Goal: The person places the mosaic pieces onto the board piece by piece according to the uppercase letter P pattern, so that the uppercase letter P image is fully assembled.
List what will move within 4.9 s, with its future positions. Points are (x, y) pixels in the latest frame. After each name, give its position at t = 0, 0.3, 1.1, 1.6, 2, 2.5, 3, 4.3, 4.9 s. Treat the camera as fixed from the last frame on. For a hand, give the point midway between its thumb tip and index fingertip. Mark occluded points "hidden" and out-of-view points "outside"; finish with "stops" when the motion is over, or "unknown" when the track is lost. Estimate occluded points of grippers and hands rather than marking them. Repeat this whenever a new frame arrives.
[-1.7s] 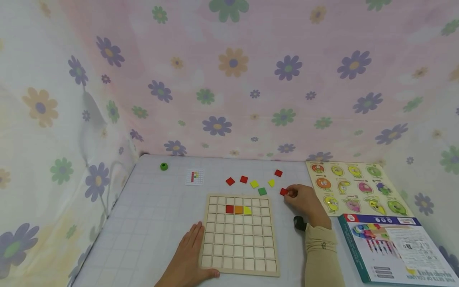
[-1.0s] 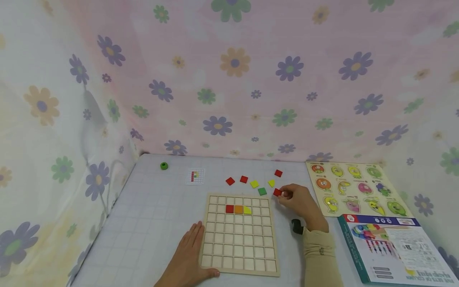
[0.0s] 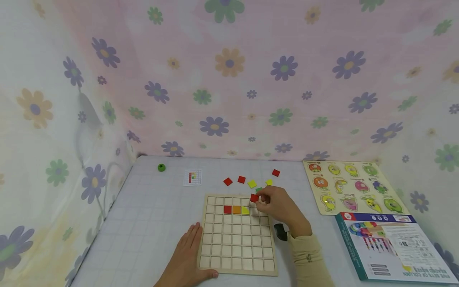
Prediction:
red square mosaic tile: (255, 198) (246, 201) (233, 210) (227, 216) stops
right hand: (261, 203) (253, 207) (240, 214) (237, 222) (237, 225) (237, 224) (237, 224) (231, 223) (229, 222)

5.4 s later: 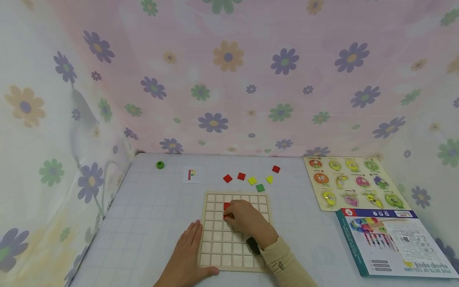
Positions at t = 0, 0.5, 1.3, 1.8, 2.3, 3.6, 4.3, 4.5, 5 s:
right hand: (229, 220) (234, 207) (275, 186) (286, 183) (287, 184) (285, 172) stops

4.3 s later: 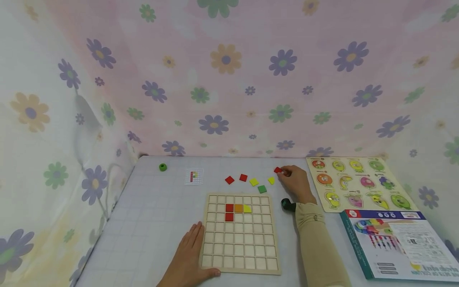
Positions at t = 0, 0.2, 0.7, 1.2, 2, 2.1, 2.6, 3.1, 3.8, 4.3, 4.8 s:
red square mosaic tile: (278, 170) (279, 170) (278, 171) (277, 172) (255, 181) (253, 183) (241, 196) (232, 217) (230, 227) stops
right hand: (285, 172) (285, 173) (284, 173) (282, 176) (261, 185) (258, 187) (248, 201) (238, 220) (237, 230) stops

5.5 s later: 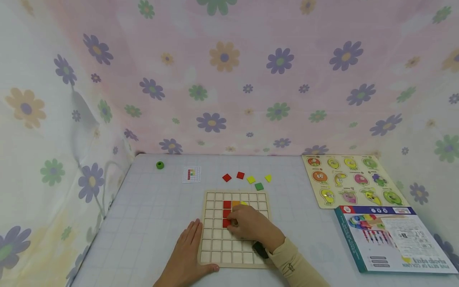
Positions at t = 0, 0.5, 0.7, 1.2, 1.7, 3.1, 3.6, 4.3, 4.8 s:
right hand: (232, 228) (230, 227) (229, 227) (230, 227) (230, 228) (251, 196) (254, 186) (249, 177) (249, 177)

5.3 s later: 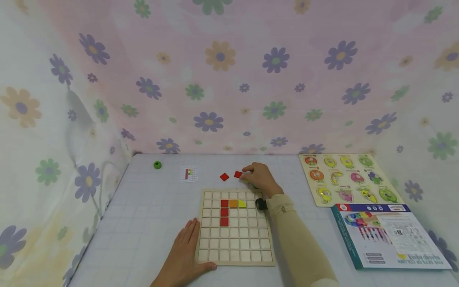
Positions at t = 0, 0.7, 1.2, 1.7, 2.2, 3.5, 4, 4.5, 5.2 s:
red square mosaic tile: (238, 175) (238, 174) (237, 173) (238, 172) (235, 174) (227, 211) (227, 223) (224, 230) (224, 232)
right hand: (245, 175) (242, 175) (243, 176) (243, 175) (241, 178) (233, 214) (232, 227) (233, 234) (233, 237)

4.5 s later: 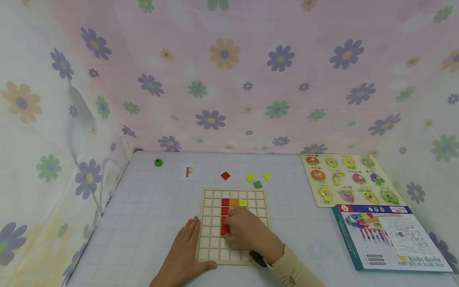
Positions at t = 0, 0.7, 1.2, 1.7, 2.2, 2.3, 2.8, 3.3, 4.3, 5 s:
right hand: (234, 234) (233, 236) (232, 235) (229, 235) (229, 234) (229, 234) (228, 224) (246, 183) (233, 175) (231, 177)

